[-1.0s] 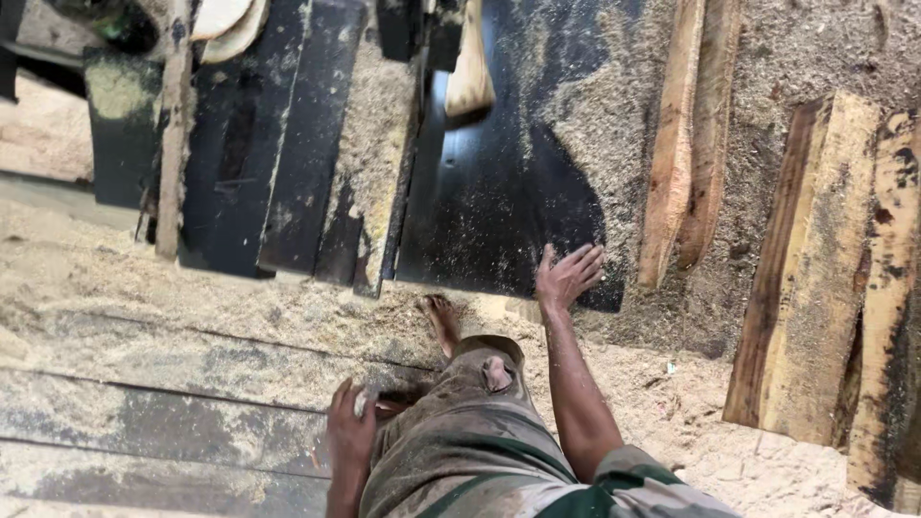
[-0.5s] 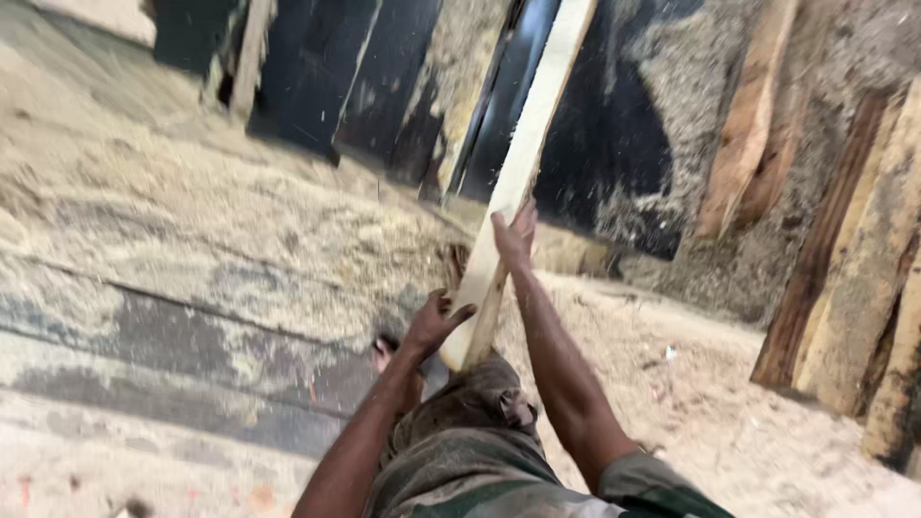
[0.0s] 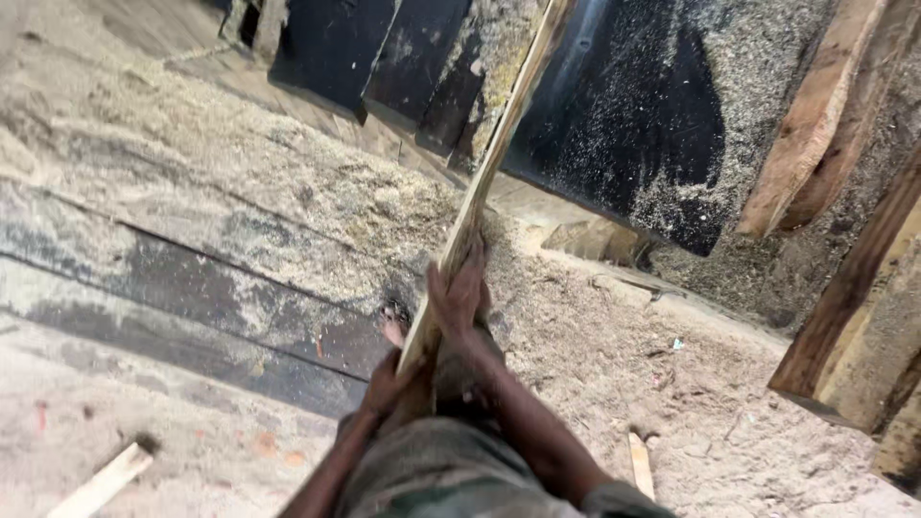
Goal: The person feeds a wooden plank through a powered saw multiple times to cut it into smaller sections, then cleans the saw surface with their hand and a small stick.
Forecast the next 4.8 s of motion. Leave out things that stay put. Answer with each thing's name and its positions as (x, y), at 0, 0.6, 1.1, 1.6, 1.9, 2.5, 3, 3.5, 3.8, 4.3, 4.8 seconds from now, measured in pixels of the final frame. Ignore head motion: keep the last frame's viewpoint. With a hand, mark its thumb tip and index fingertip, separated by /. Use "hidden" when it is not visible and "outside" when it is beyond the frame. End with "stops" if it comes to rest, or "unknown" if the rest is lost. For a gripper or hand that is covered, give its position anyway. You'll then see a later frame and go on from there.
pale wooden plank: (482, 180) (522, 83) (557, 25) (540, 28) (536, 25) outside hidden hidden hidden hidden hidden
reddish-brown wooden plank: (809, 115) (809, 115) (809, 115) (809, 115) (809, 115) (861, 102) (682, 106) (528, 182) (510, 161) (519, 108) (552, 24)
left hand: (422, 363)/(411, 351) (472, 252)/(437, 211) (545, 119)/(514, 53) (505, 160)/(509, 124) (512, 136)/(520, 104) (587, 56)/(600, 6) (512, 237)/(504, 254) (404, 391)/(405, 396) (407, 367)/(408, 360) (423, 320)/(419, 300) (482, 245)/(454, 190)
right hand: (435, 266)/(482, 243) (458, 190)/(493, 181) (525, 41)/(570, 32) (531, 114)/(551, 92) (550, 91)/(564, 68) (768, 170)/(805, 173) (517, 262)/(548, 231) (470, 237)/(505, 230) (478, 175)/(521, 168) (492, 101)/(535, 111) (525, 20)/(565, 40)

